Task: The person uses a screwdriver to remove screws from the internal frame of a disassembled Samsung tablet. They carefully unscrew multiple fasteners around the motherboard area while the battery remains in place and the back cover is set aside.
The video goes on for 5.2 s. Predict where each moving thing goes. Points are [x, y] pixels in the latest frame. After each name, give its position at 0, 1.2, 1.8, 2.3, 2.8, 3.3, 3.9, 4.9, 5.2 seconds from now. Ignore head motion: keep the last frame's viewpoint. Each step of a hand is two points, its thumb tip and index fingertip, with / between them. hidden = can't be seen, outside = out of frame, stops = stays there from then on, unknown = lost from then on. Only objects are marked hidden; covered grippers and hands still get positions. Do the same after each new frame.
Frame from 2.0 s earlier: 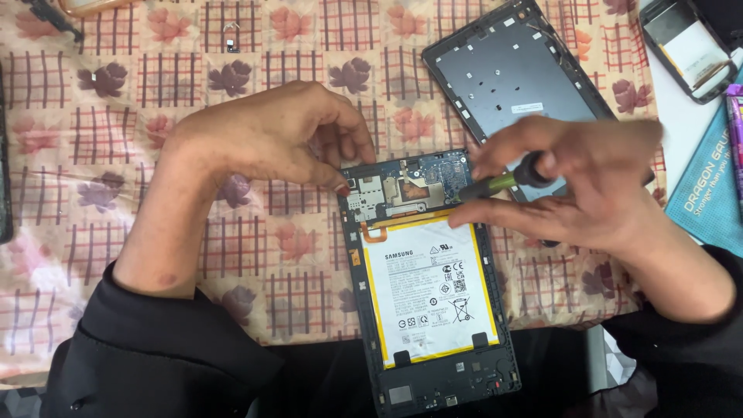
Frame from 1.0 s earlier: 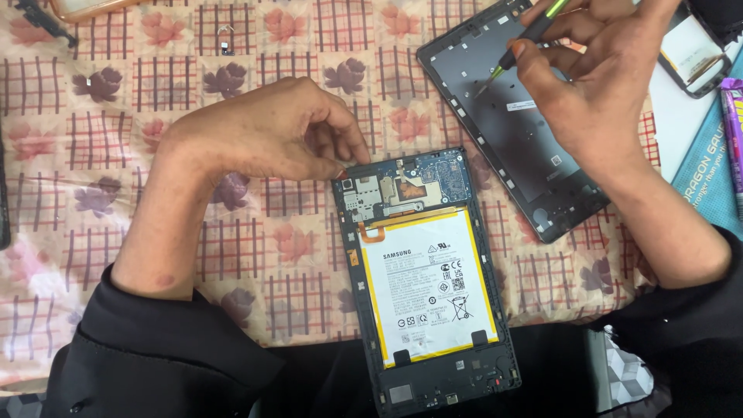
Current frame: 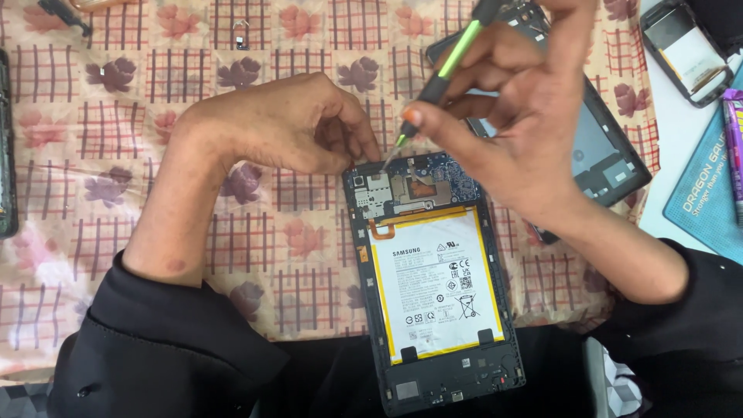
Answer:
green and black screwdriver: [455, 56] [398, 70] [397, 70] [392, 85] [394, 89] [391, 90] [397, 91] [391, 107] [389, 109]
left hand: [340, 166]/[367, 157] [338, 154]/[355, 155] [342, 157]/[354, 157] [343, 154]/[334, 160] [334, 166]/[338, 163] [343, 167]/[348, 160] stops
right hand: [431, 108]/outside [373, 114]/[445, 26] [374, 116]/[444, 25] [367, 131]/[431, 38] [368, 134]/[437, 48] [367, 132]/[433, 43] [369, 133]/[437, 48] [368, 144]/[432, 70] [365, 145]/[426, 65]

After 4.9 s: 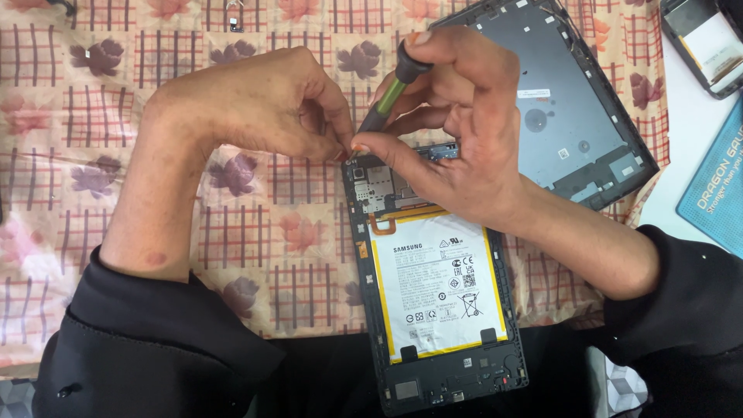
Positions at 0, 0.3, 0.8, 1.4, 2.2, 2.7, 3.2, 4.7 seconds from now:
green and black screwdriver: [390, 96] [388, 98] [374, 135] [352, 136] [364, 135] [357, 145] [385, 128] [379, 145]
left hand: [328, 157]/[345, 146] [332, 159]/[344, 148] [330, 156]/[340, 146] [323, 152]/[333, 141] [303, 158]/[309, 151] [462, 363]/[465, 352] [345, 31]/[333, 36] [347, 161]/[364, 141]
right hand: [365, 136]/[434, 56] [362, 136]/[428, 51] [361, 158]/[403, 91] [353, 172]/[374, 120] [359, 154]/[388, 98] [352, 172]/[376, 112] [381, 152]/[415, 101] [368, 166]/[405, 124]

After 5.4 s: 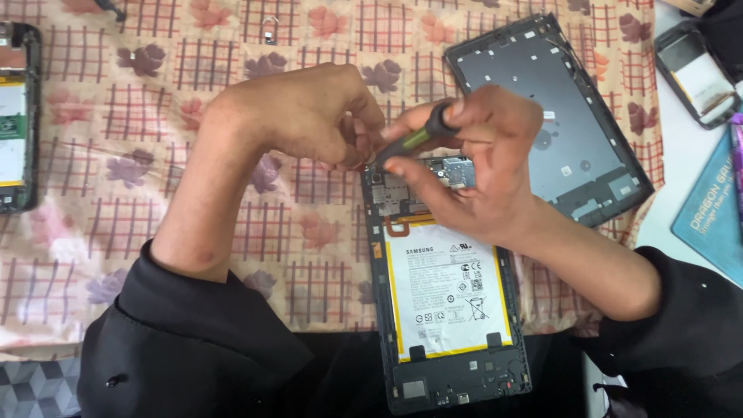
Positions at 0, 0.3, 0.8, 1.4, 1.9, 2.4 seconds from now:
green and black screwdriver: [413, 139] [408, 143] [439, 114] [578, 22] [564, 24] [570, 22]
left hand: [349, 155]/[368, 155] [355, 158]/[370, 155] [358, 157]/[376, 157] [381, 157]/[386, 146] stops
right hand: [391, 159]/[453, 108] [390, 160]/[447, 107] [417, 128]/[504, 63] [598, 25]/[591, 27] [585, 42]/[588, 37] [588, 39]/outside

